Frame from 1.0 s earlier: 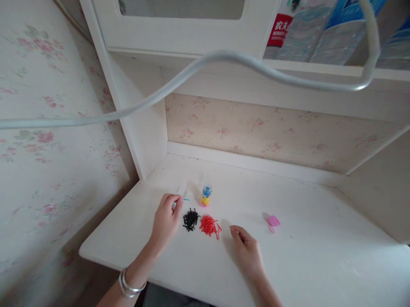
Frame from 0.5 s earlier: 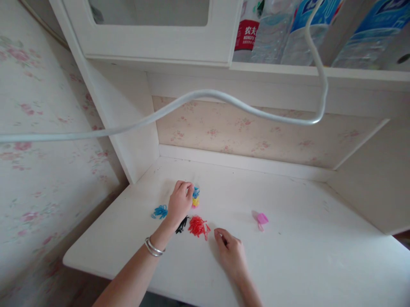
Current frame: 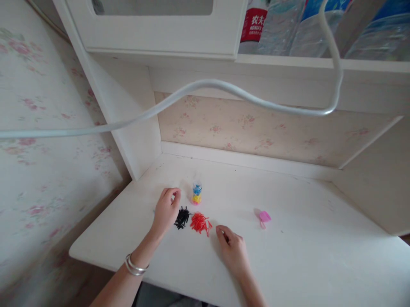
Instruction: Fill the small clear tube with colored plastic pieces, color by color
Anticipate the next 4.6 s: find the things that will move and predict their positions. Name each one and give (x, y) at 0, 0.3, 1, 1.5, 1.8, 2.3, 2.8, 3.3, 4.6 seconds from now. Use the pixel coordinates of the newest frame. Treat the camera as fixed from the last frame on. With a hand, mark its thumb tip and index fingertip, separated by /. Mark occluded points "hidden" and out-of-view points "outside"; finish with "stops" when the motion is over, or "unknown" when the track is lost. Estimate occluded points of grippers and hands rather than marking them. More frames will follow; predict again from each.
small blue plastic piece: hidden hidden hidden hidden (166, 208) (171, 198) (199, 184) (194, 185) hidden
left hand: (179, 193)/(180, 192) (150, 219)/(152, 214) (152, 219)/(153, 215) (155, 215)/(154, 214) (152, 215)/(153, 214) (150, 214)/(152, 213) (150, 214)/(152, 214) (150, 214)/(152, 214) (196, 181)/(199, 183)
right hand: (219, 229)/(214, 231) (214, 229)/(210, 230) (165, 213)/(168, 216) (169, 213)/(168, 214) (169, 209)/(170, 211) (175, 196)/(173, 203) (202, 180)/(202, 187) (197, 182)/(195, 186) (220, 227)/(216, 231)

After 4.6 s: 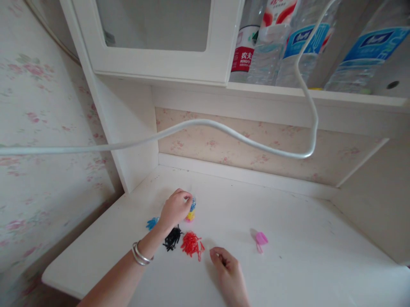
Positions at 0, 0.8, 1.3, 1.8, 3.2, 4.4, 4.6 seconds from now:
small blue plastic piece: hidden hidden (158, 227) (154, 224) (180, 200) hidden hidden
left hand: (190, 198)/(192, 199) (147, 246)/(153, 243) (145, 233)/(149, 229) stops
right hand: (212, 251)/(208, 255) (199, 247)/(196, 253) (166, 230)/(165, 230) (161, 225)/(159, 227) (181, 201)/(180, 205) (205, 219)/(204, 222) (210, 240)/(208, 243)

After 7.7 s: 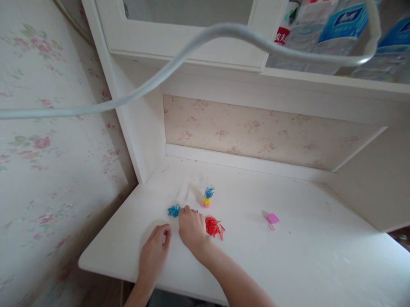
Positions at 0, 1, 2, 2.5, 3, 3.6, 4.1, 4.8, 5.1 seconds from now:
small blue plastic piece: (179, 210) (211, 187) (209, 190) hidden hidden hidden hidden hidden hidden
small blue plastic piece: hidden hidden hidden hidden (177, 211) (177, 208) (176, 203) (210, 186) (213, 185)
left hand: (170, 231)/(171, 229) (170, 232)/(172, 231) (170, 232)/(172, 232) (171, 227)/(173, 225) (177, 215)/(176, 213) (175, 209)/(176, 207) (175, 202)/(175, 203) (210, 186)/(208, 184) (211, 185)/(212, 184)
right hand: (186, 219)/(182, 217) (216, 185)/(212, 186) (215, 190)/(209, 189) (236, 212)/(231, 209) (241, 227)/(235, 226) stops

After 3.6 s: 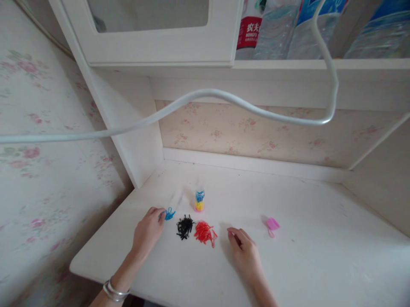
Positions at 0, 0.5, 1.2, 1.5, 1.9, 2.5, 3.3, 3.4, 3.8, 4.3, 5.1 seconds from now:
small blue plastic piece: (166, 212) (165, 208) (196, 189) (199, 188) (201, 189) hidden hidden hidden hidden hidden hidden
small blue plastic piece: hidden hidden hidden hidden hidden hidden hidden hidden (163, 215) (163, 214) (199, 190)
left hand: (164, 213)/(166, 212) (163, 207)/(164, 207) (194, 189)/(195, 187) (197, 188)/(199, 187) (199, 186)/(200, 187) (177, 216)/(180, 216) (160, 223)/(161, 218) (159, 223)/(161, 220) (156, 222)/(160, 221) stops
right hand: (231, 233)/(226, 233) (231, 232)/(226, 232) (231, 232)/(225, 233) (231, 232)/(225, 233) (231, 231)/(225, 232) (229, 233)/(224, 234) (181, 224)/(177, 220) (174, 221)/(171, 216) (170, 217)/(168, 219) (166, 216)/(167, 221) (203, 188)/(201, 187)

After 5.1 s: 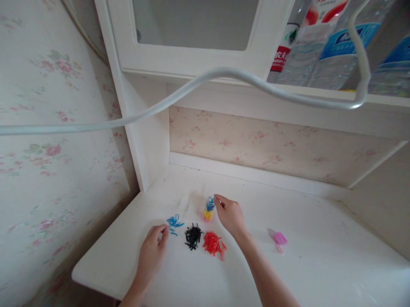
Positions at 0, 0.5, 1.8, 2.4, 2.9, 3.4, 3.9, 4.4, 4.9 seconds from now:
small blue plastic piece: hidden hidden (204, 208) (215, 200) hidden hidden hidden hidden hidden
small blue plastic piece: hidden hidden hidden hidden (187, 225) (176, 234) (176, 230) (213, 197) hidden
left hand: (168, 229)/(169, 229) (169, 229)/(169, 229) (203, 206)/(203, 204) (212, 199)/(213, 196) (186, 215)/(189, 212) (172, 235)/(173, 233) (174, 225)/(175, 225) (209, 198)/(210, 194) (205, 201)/(208, 197)
right hand: (217, 198)/(213, 196) (218, 206)/(213, 200) (241, 250)/(232, 247) (240, 251)/(232, 248) (240, 251)/(232, 247) (238, 250)/(232, 248) stops

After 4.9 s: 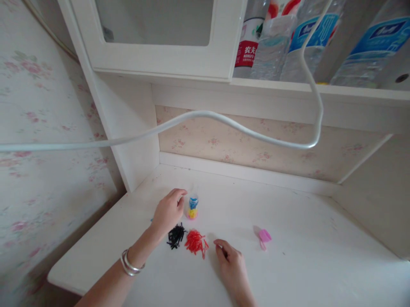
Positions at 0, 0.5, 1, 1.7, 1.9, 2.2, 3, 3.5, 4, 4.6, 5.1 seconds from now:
small blue plastic piece: hidden hidden (161, 223) (158, 222) (181, 203) (192, 195) (191, 197) (191, 200) hidden hidden hidden
small blue plastic piece: hidden hidden hidden hidden hidden (149, 230) (149, 229) (148, 225) (151, 223) (193, 195) (193, 195)
left hand: (183, 199)/(187, 195) (146, 234)/(149, 231) (148, 232)/(151, 232) (146, 231)/(148, 231) (145, 231)/(147, 229) (146, 232)/(148, 229) (145, 232)/(148, 228) (146, 230)/(148, 228) (149, 226)/(152, 223) (191, 195)/(192, 191) (190, 194)/(191, 191)
right hand: (218, 245)/(212, 245) (188, 239)/(184, 238) (166, 226)/(167, 225) (163, 226)/(163, 227) (182, 206)/(181, 210) (196, 196)/(195, 200) (199, 198)/(192, 197) (199, 206)/(191, 202) (219, 230)/(212, 226) (221, 249)/(213, 247) (221, 250)/(213, 247)

